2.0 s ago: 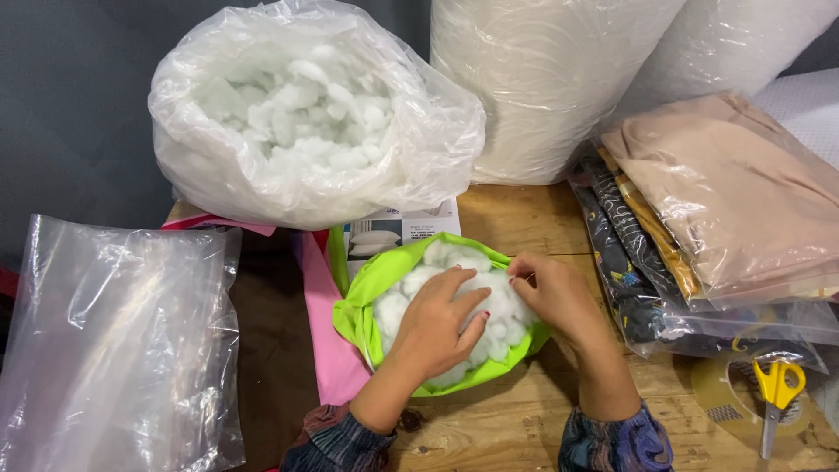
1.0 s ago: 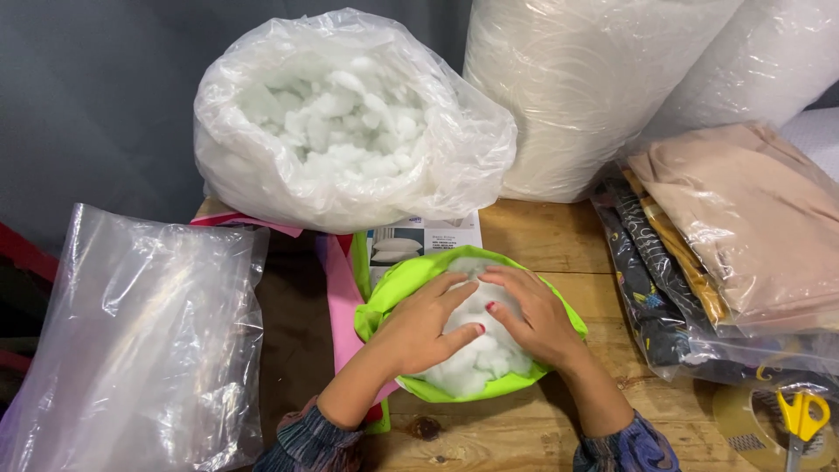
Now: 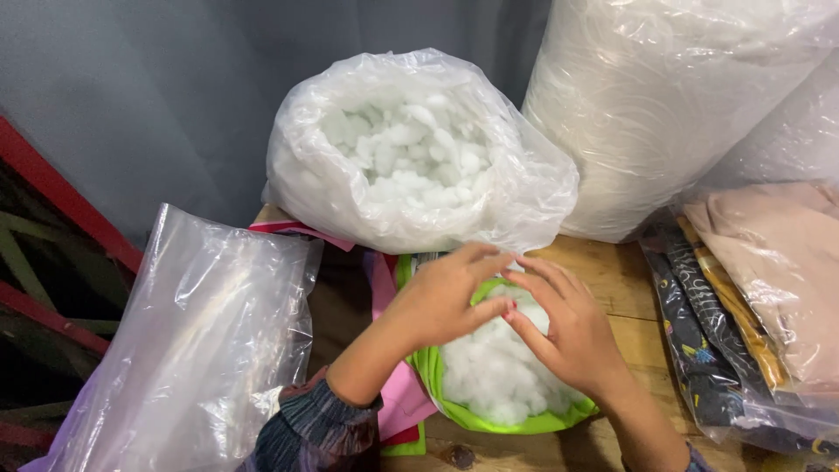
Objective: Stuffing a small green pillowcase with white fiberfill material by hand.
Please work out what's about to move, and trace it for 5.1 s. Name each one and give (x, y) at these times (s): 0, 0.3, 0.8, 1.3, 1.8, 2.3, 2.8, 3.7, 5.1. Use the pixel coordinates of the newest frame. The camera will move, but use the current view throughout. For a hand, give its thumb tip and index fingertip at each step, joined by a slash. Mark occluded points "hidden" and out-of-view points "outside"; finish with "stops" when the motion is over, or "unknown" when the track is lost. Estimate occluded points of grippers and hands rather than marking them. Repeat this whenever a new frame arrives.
handful of white fiberfill: hidden hidden (433, 157) (465, 144) (553, 299) (513, 319) (521, 316) (515, 329) (465, 309)
left hand: (510, 302)/(515, 257) (421, 192)/(422, 124) (408, 160)/(408, 162) (450, 141)/(454, 140) (510, 282)/(498, 255) (522, 343)/(518, 290) (500, 333)/(506, 293) (526, 360)/(523, 326) (478, 299)/(475, 297)
right hand: (509, 313)/(506, 278) (454, 199)/(448, 143) (447, 166)/(442, 147) (458, 163)/(443, 130) (534, 316)/(533, 297) (493, 361)/(505, 307) (559, 313)/(580, 280) (538, 323)/(554, 294) (465, 353)/(484, 352)

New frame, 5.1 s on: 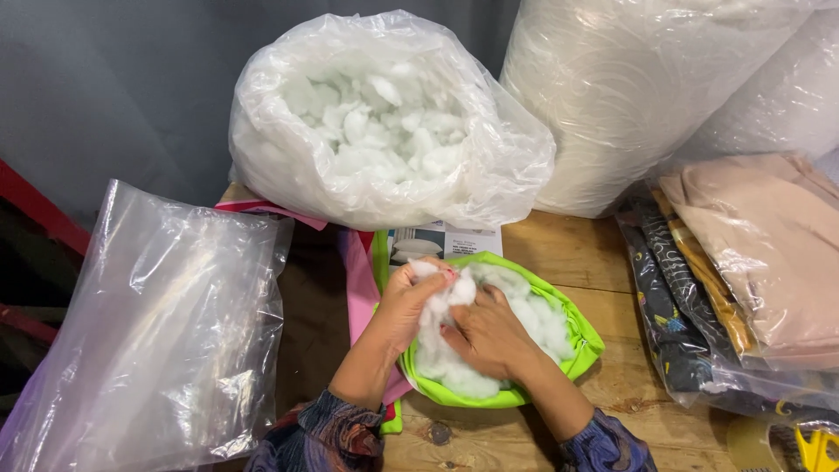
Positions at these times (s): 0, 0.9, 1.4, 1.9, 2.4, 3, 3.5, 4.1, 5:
handful of white fiberfill: (442, 286) (462, 294) (456, 292) (460, 296) (464, 292) (452, 281) (458, 288) (478, 293) (468, 279)
left hand: (453, 274)/(451, 273) (484, 300)/(481, 278) (473, 309)/(478, 299) (467, 299)/(476, 275) (470, 301)/(478, 270) (456, 267)/(470, 262) (460, 273)/(461, 277) (479, 289)/(476, 286) (462, 273)/(463, 272)
right hand: (442, 330)/(462, 329) (530, 283)/(540, 260) (542, 304)/(526, 300) (486, 317)/(481, 284) (480, 339)/(493, 300) (534, 287)/(541, 280) (492, 319)/(484, 313) (510, 302)/(517, 280) (524, 290)/(512, 274)

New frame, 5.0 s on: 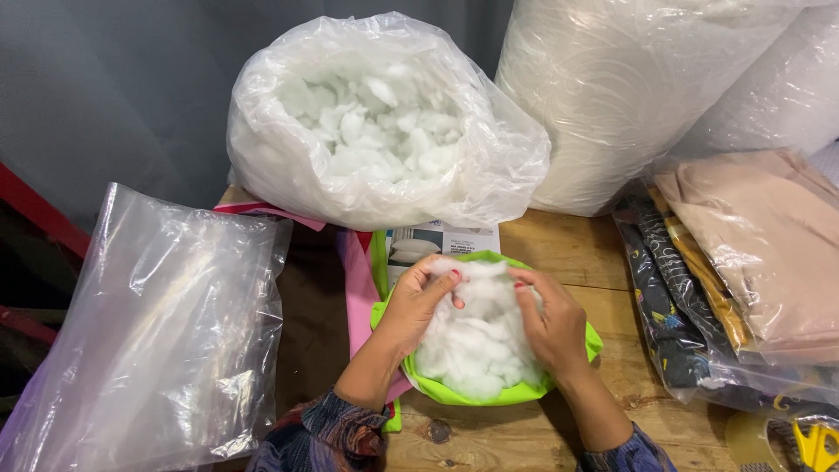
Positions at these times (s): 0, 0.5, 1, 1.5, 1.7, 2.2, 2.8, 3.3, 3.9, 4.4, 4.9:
handful of white fiberfill: (465, 278) (444, 274) (423, 266) (444, 280) (462, 284) (472, 298) (472, 286) (446, 281) (499, 295) (483, 304) hidden
left hand: (460, 272)/(460, 271) (450, 267)/(455, 266) (430, 253)/(432, 253) (460, 272)/(462, 263) (471, 287)/(475, 263) (465, 330)/(474, 250) (454, 293)/(449, 231) (450, 282)/(454, 252) (473, 294)/(474, 280) (458, 313)/(479, 304) (422, 293)/(427, 289)
right hand: (521, 288)/(509, 272) (519, 290)/(524, 277) (479, 322)/(462, 310) (444, 337)/(452, 317) (485, 311)/(480, 291) (482, 308)/(491, 277) (540, 289)/(547, 285) (495, 321)/(496, 304) (515, 306)/(519, 299) (497, 300)/(487, 293) (501, 314)/(496, 315)

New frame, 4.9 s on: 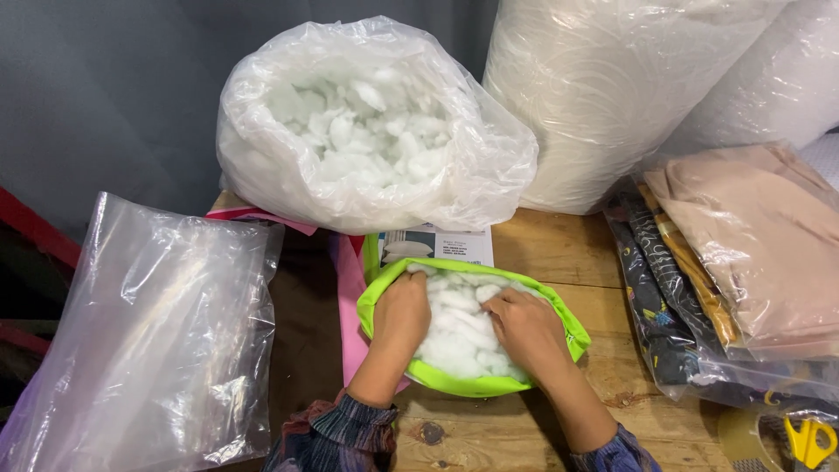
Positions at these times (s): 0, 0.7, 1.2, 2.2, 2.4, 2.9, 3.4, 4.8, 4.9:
lime green pillowcase: (473, 326) (475, 325) (475, 328) (477, 330) (478, 330) (470, 325) (476, 330) (500, 343) (496, 343)
left hand: (415, 294)/(420, 291) (449, 295)/(450, 288) (435, 301)/(441, 279) (445, 351)/(459, 298) (429, 322)/(448, 303) (453, 328)/(471, 289) (450, 339)/(456, 296) (489, 350)/(485, 300) (492, 351)/(487, 288)
right hand: (494, 314)/(490, 315) (486, 305)/(479, 279) (462, 327)/(467, 285) (462, 373)/(462, 303) (488, 342)/(473, 312) (496, 328)/(484, 288) (463, 346)/(461, 292) (450, 352)/(439, 318) (475, 343)/(460, 317)

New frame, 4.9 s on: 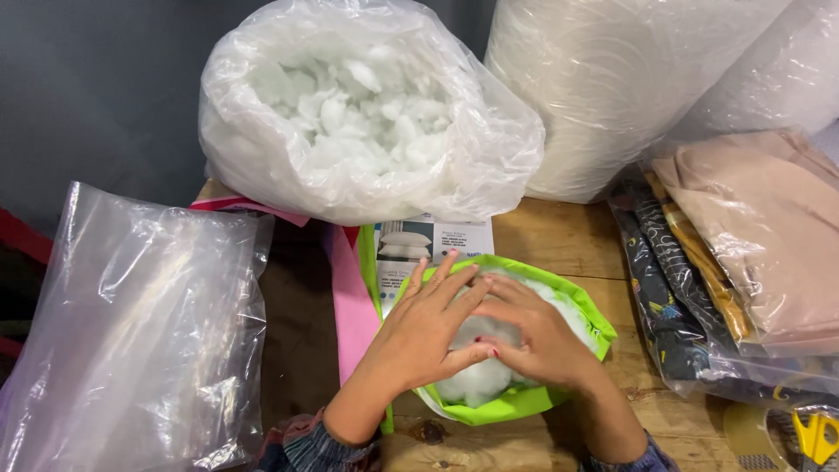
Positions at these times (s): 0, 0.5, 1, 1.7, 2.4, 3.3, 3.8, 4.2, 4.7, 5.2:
handful of white fiberfill: hidden hidden hidden hidden hidden (387, 36) (397, 102) (483, 148) (492, 284) (484, 307)
left hand: (496, 350)/(491, 283) (465, 345)/(454, 283) (494, 364)/(487, 287) (494, 363)/(482, 289) (366, 129)/(358, 56) (376, 33)/(371, 21) (390, 117)/(395, 106) (393, 165)/(392, 144) (456, 248)/(506, 249) (494, 311)/(494, 271)
right hand: (478, 341)/(462, 313) (473, 328)/(473, 288) (506, 317)/(489, 270) (487, 326)/(478, 280) (387, 132)/(372, 56) (411, 38)/(406, 26) (382, 109)/(394, 107) (476, 124)/(473, 108) (509, 300)/(499, 275) (507, 355)/(491, 295)

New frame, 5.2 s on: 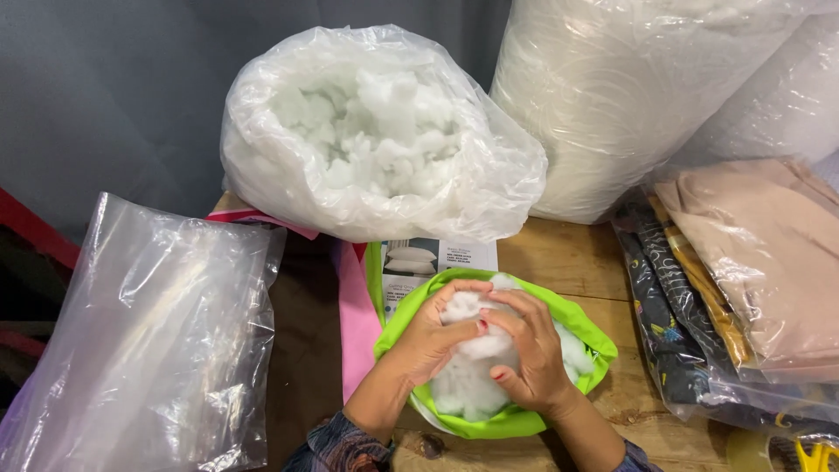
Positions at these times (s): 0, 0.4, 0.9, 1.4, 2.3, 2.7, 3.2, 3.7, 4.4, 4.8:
handful of white fiberfill: (477, 325) (465, 321) (455, 314) (447, 305) (459, 306) (473, 311) (434, 296) (444, 300) (469, 311) (460, 306)
left hand: (488, 329)/(489, 290) (463, 334)/(475, 311) (451, 324)/(461, 295) (444, 307)/(445, 278) (468, 316)/(467, 280) (474, 326)/(470, 282) (435, 297)/(430, 263) (445, 304)/(441, 269) (462, 333)/(481, 278) (462, 318)/(462, 278)
right hand: (497, 373)/(485, 314) (523, 313)/(517, 281) (534, 296)/(544, 282) (504, 319)/(500, 314) (501, 330)/(512, 292) (526, 310)/(527, 305) (507, 310)/(511, 317) (493, 323)/(486, 309) (504, 315)/(503, 303) (534, 312)/(532, 294)

